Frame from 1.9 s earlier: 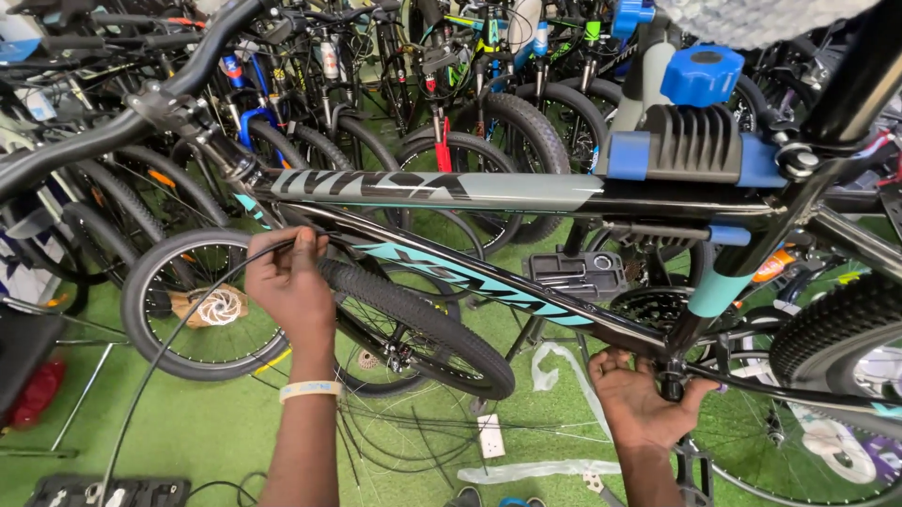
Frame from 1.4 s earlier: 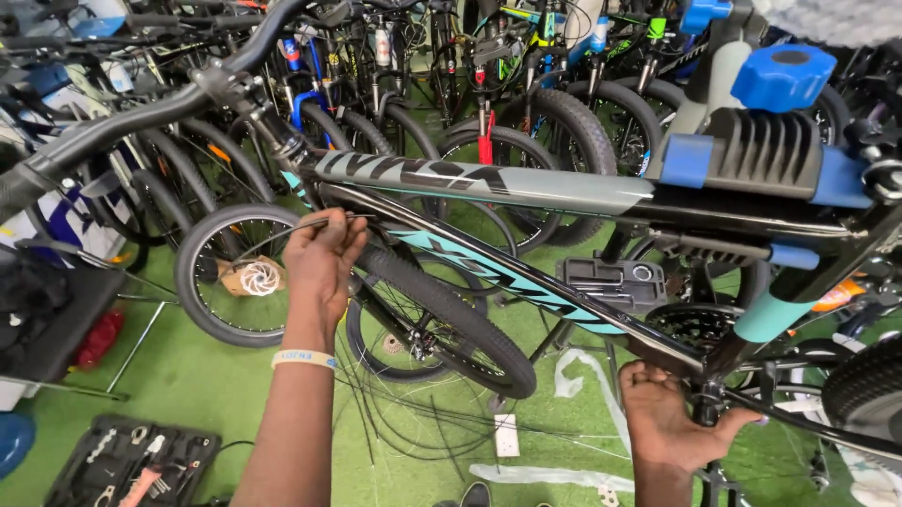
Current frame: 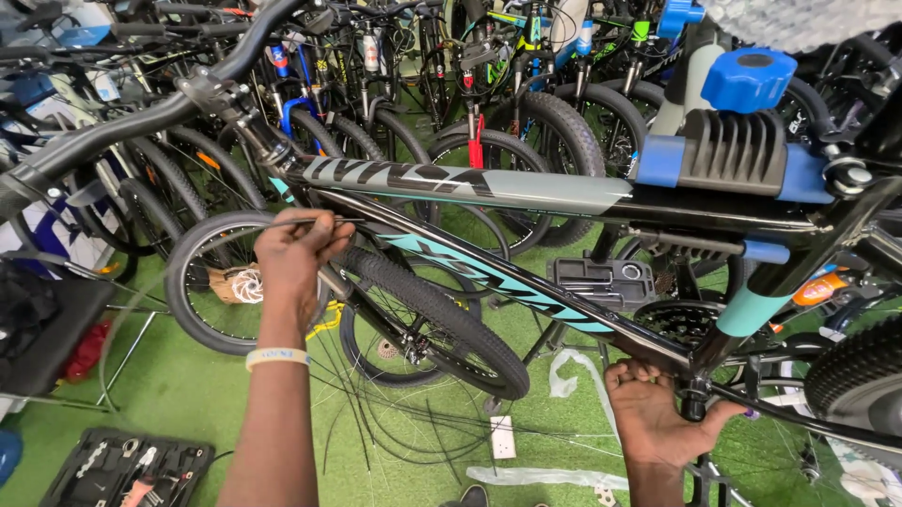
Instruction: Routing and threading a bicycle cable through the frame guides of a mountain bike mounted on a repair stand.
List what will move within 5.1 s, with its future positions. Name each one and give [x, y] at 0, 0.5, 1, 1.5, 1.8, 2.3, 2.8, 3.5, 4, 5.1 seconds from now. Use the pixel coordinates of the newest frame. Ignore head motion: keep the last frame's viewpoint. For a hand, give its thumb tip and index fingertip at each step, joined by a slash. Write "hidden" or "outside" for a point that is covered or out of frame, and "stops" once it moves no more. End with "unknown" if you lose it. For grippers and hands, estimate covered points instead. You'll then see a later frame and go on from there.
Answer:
black bicycle cable housing: [247, 231] [262, 231] [287, 239] [297, 240] [284, 225] [283, 236] [229, 214] [192, 264] [193, 287] [184, 214]
left hand: [330, 222]/[331, 216] [332, 219]/[332, 215] [332, 227]/[334, 220] [339, 230]/[336, 223] [336, 222]/[329, 218] [280, 228]/[291, 239] [263, 201]/[266, 197] [255, 233]/[247, 235] [262, 249]/[259, 248] [241, 204]/[252, 196]

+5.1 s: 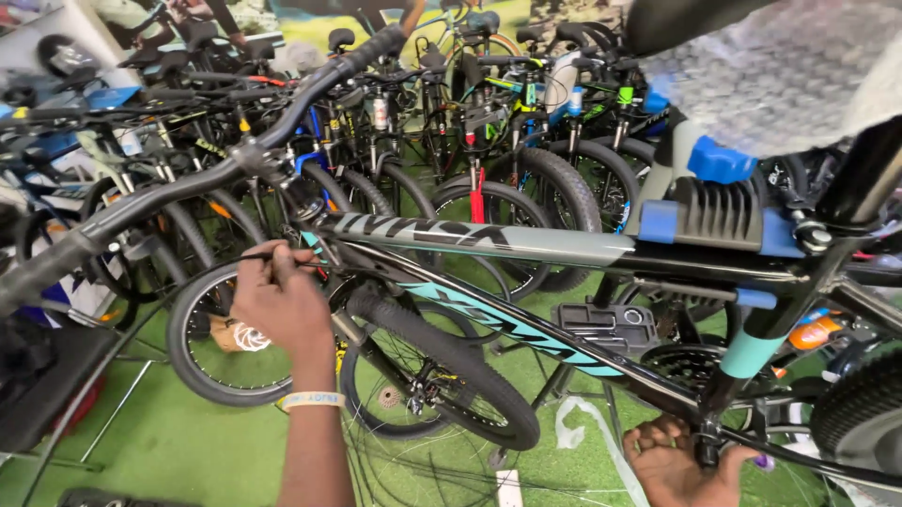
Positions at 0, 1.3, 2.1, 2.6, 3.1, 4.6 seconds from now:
black bicycle cable housing: [233, 261] [248, 252] [242, 254] [288, 274] [235, 313] [156, 315]
left hand: [282, 252]/[293, 245] [298, 249]/[308, 245] [291, 243]/[303, 243] [296, 262]/[314, 262] [257, 287]/[279, 273] [173, 299]/[183, 289]
right hand: [756, 440]/[685, 434] [749, 446]/[682, 431] [752, 439]/[668, 424] [438, 371]/[446, 332] [348, 276]/[340, 270] [362, 276]/[357, 287]

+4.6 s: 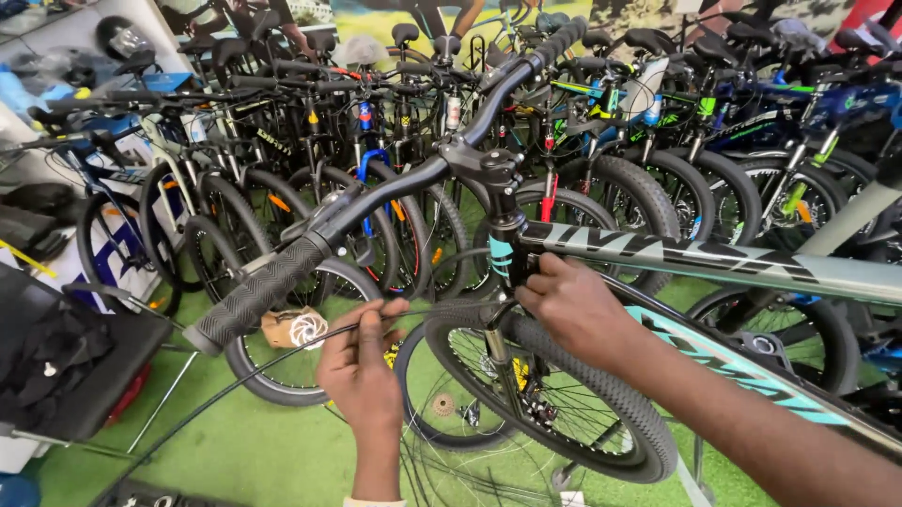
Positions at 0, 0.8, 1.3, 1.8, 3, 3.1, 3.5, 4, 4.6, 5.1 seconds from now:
black bicycle cable housing: [338, 331] [360, 293] [373, 253] [374, 209] [414, 207] [408, 204] [420, 203] [360, 180] [369, 189] [365, 239]
left hand: [371, 315]/[378, 304] [365, 274]/[368, 262] [384, 238]/[398, 236] [402, 202]/[419, 190] [410, 173]/[427, 175] [394, 169]/[409, 168] [407, 179]/[421, 176] [415, 165]/[439, 164] [415, 189]/[437, 178] [385, 231]/[399, 208]
right hand: [543, 295]/[534, 307] [543, 284]/[507, 279] [524, 329]/[525, 326] [531, 292]/[522, 281] [522, 272]/[510, 263] [522, 260]/[509, 255] [530, 273]/[508, 273] [520, 264]/[505, 259] [531, 273]/[519, 272] [537, 268]/[521, 261]

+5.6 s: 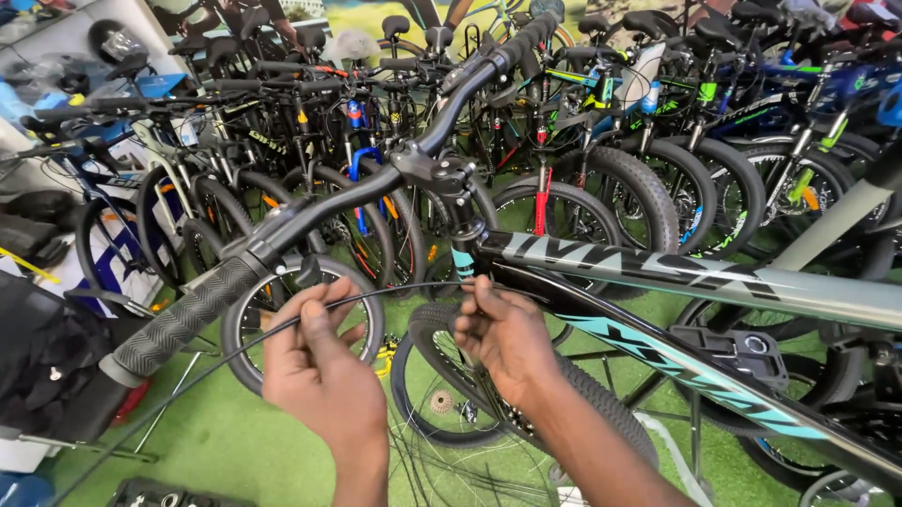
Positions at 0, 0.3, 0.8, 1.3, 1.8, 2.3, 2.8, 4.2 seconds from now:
black bicycle cable housing: [324, 306] [318, 313] [389, 319] [405, 321] [450, 320] [466, 307] [520, 307] [511, 304]
left hand: [313, 308]/[328, 289] [330, 304]/[352, 287] [379, 326]/[398, 314] [410, 340]/[392, 326] [446, 319]/[451, 315] [450, 316]/[457, 314] [519, 304]/[521, 304] [506, 309]/[517, 305]
right hand: [481, 285]/[467, 287] [498, 291]/[483, 288] [506, 297]/[494, 297] [521, 303]/[510, 303] [524, 300]/[510, 309] [636, 304]/[620, 305] [595, 326]/[605, 300] [597, 328]/[607, 301]

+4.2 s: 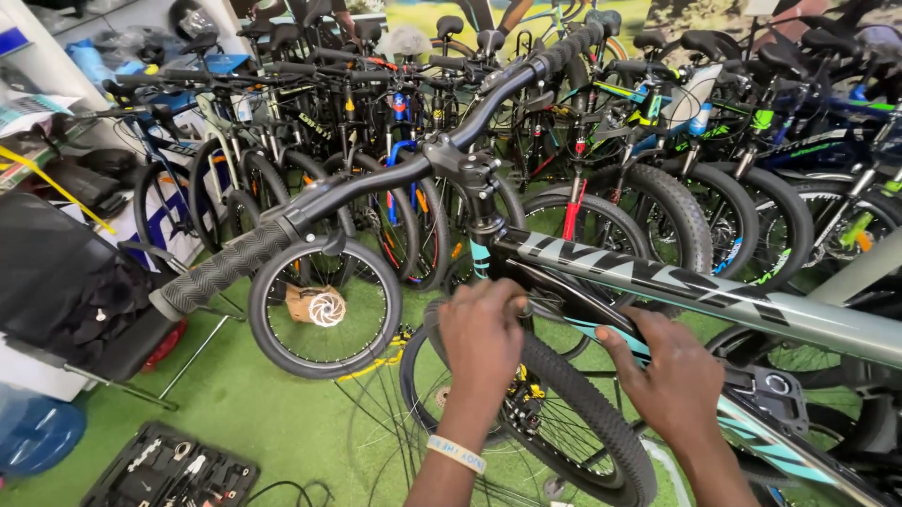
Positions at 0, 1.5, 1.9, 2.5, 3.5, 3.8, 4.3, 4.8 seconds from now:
black bicycle cable housing: [521, 297] [377, 307] [367, 350] [380, 398] outside outside outside outside
left hand: [515, 301]/[527, 299] [323, 339]/[333, 333] [263, 401]/[275, 403] [378, 429]/[381, 407] [711, 474]/[725, 486] outside outside outside
right hand: [603, 333]/[619, 309] [584, 330]/[602, 321] [499, 295]/[481, 288] [376, 380]/[364, 395] outside outside outside outside

